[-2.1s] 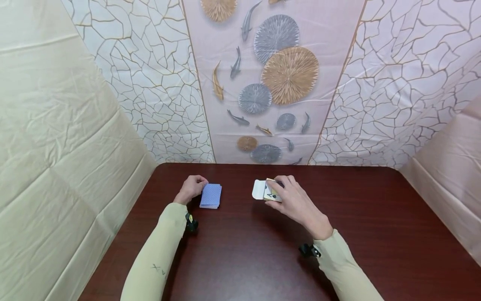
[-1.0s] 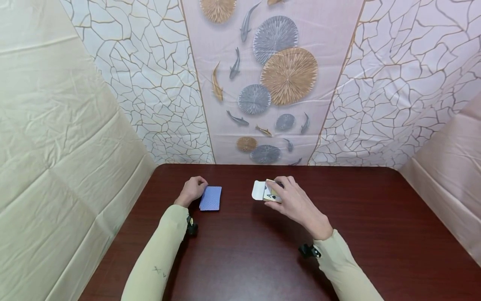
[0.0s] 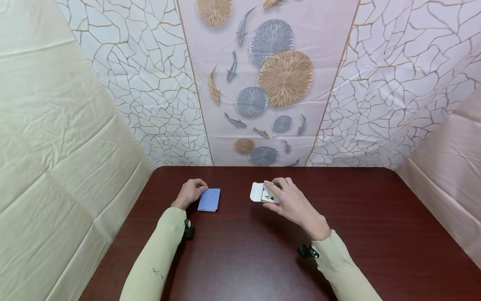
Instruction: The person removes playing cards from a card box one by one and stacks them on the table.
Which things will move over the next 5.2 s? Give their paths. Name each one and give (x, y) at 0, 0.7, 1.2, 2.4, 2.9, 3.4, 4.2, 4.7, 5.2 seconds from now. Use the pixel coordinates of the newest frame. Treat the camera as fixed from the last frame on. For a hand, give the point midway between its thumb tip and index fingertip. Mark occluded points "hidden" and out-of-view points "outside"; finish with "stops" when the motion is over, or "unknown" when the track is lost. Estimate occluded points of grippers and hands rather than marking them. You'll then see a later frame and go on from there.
left hand: (212, 187) (214, 176) (221, 174) (247, 180) (258, 184) (262, 187) (264, 194) (264, 197) (263, 198)

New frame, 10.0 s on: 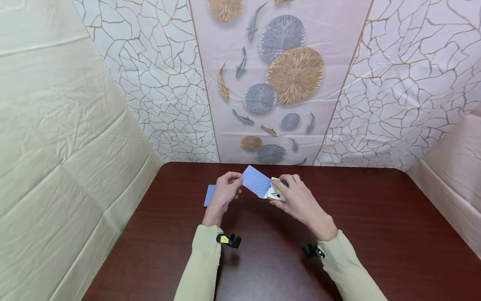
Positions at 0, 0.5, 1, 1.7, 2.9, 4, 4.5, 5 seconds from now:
blue-backed playing card: (256, 181) (254, 182) (243, 184) (228, 188) (217, 192) stops
left hand: (248, 178) (243, 174) (237, 173) (226, 174) (216, 180) (215, 183) stops

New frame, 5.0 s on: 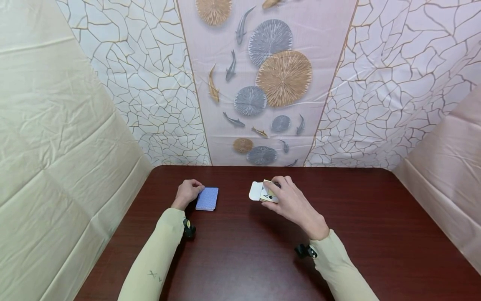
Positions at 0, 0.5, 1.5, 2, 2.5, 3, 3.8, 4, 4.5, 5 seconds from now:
left hand: (208, 186) (207, 185) (214, 179) (226, 179) (241, 177) (255, 181) (262, 187) (263, 190) (263, 195) (262, 197)

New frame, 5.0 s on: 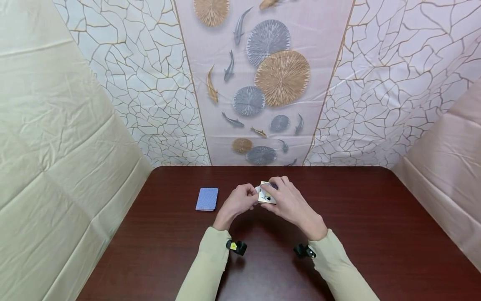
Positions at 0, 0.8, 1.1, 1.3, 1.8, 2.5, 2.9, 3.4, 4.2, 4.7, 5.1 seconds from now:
blue-backed playing card: hidden (258, 187) (258, 187) (258, 187) (257, 186) (256, 185) (255, 184) (255, 181) (251, 178) (247, 178) (242, 179)
left hand: (262, 197) (261, 193) (262, 194) (263, 195) (261, 192) (258, 189) (257, 187) (253, 183) (243, 175) (238, 172) (235, 168)

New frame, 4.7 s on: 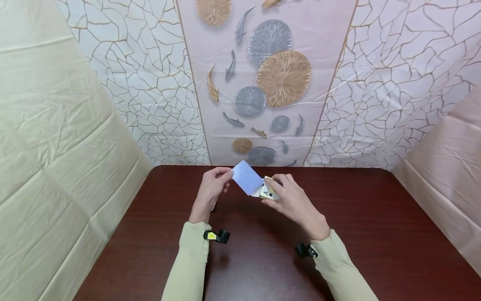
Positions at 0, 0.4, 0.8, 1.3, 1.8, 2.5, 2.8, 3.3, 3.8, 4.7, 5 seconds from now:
blue-backed playing card: (247, 178) (242, 179) (233, 179) (224, 178) (215, 185) (208, 192) (207, 193) (206, 195) stops
left hand: (238, 172) (236, 168) (231, 166) (224, 165) (217, 172) (209, 179) (208, 180) (208, 182) (208, 185) stops

